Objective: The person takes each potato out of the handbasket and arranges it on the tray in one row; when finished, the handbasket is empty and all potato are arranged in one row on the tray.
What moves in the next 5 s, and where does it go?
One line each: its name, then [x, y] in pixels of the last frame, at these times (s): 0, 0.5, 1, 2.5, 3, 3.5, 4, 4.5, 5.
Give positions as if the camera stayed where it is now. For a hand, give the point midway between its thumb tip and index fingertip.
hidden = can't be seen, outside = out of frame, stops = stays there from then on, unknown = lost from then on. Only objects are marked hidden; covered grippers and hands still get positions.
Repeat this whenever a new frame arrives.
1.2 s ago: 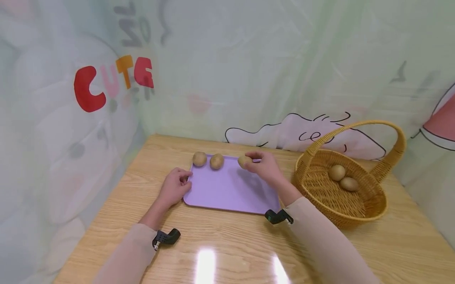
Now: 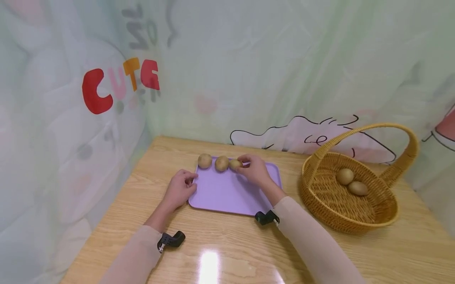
right hand: [248, 164] [257, 164] [264, 167] [307, 186] [332, 182] [354, 166] [356, 158] [354, 166] [343, 173]

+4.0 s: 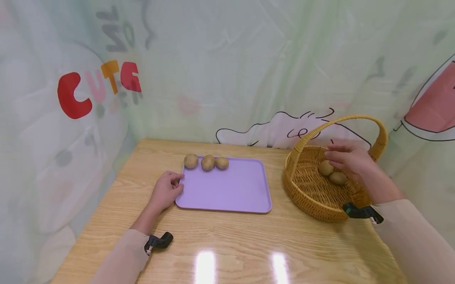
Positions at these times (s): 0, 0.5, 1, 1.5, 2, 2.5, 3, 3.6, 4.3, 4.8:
pale yellowish potato: [326, 168] [326, 168] [320, 169] [313, 171] [318, 166] [322, 167] [322, 174] [297, 190] [258, 179] [246, 167]
right hand: [334, 150] [333, 158] [324, 165] [316, 169] [321, 162] [326, 164] [325, 172] [301, 187] [262, 176] [251, 165]

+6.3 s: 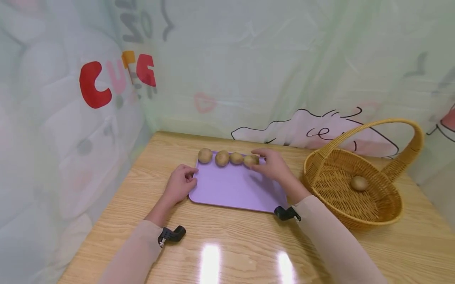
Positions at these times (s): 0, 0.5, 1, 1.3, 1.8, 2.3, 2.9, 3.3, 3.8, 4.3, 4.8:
oval brown potato: [359, 183] [359, 183] [359, 183] [359, 183] [359, 183] [359, 183] [359, 183] [359, 183] [359, 183] [349, 179] [342, 175]
right hand: [262, 159] [271, 167] [290, 181] [306, 187] [343, 181] [380, 169] [383, 163] [373, 158] [363, 168] [359, 177] [349, 172]

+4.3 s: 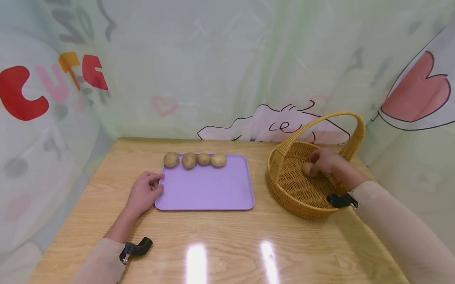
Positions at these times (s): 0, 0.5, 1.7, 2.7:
oval brown potato: [309, 169] [303, 166] [312, 167] [278, 196]
right hand: [318, 166] [309, 162] [321, 162] [288, 192]

